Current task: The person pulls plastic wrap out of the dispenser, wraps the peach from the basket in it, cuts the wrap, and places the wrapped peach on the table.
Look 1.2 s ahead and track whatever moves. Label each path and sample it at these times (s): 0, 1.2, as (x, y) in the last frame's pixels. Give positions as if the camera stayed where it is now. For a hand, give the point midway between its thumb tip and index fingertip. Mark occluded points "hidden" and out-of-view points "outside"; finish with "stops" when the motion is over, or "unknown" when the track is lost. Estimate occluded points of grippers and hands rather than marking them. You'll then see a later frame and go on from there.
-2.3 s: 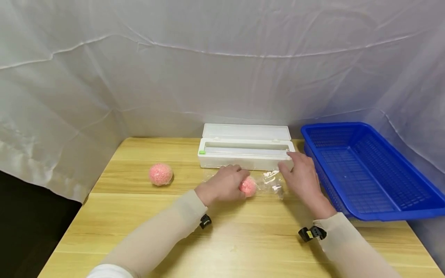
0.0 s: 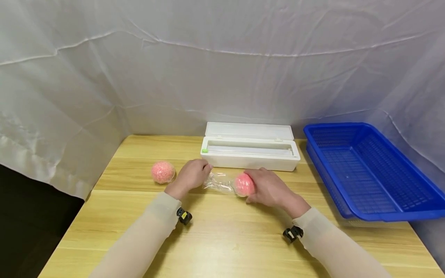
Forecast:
left hand: (212, 169) (243, 165)

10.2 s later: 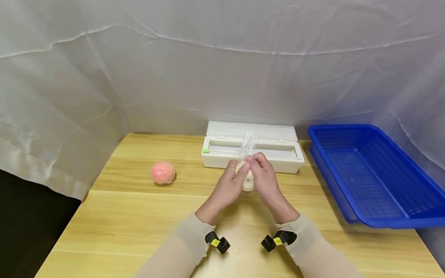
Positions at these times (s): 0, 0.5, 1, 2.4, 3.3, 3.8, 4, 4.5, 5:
pink and cream peach: (246, 177) (243, 172) (243, 174) (242, 164) (237, 165) (239, 171) (239, 171) (237, 169) (239, 162)
sheet of clear plastic wrap: (247, 158) (241, 158) (243, 160) (242, 156) (236, 151) (237, 156) (237, 156) (235, 155) (236, 147)
left hand: (249, 165) (240, 158) (241, 160) (243, 164) (242, 164) (241, 162) (240, 160) (236, 156) (237, 157)
right hand: (250, 161) (246, 155) (249, 158) (245, 158) (242, 158) (244, 160) (244, 160) (240, 160) (247, 158)

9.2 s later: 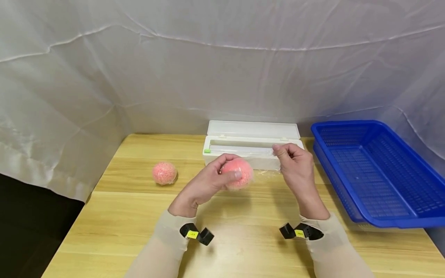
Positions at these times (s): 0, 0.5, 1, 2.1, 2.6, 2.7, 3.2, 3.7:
pink and cream peach: (237, 173) (242, 169) (248, 173) (249, 173) (251, 176) (252, 175) (254, 168) (244, 172)
sheet of clear plastic wrap: (255, 164) (260, 154) (262, 160) (262, 167) (255, 173) (254, 173) (256, 168) (245, 170)
left hand: (243, 168) (245, 160) (253, 170) (251, 172) (252, 172) (250, 170) (243, 164) (248, 166)
right hand: (276, 149) (256, 153) (260, 152) (275, 149) (257, 157) (256, 157) (263, 154) (254, 163)

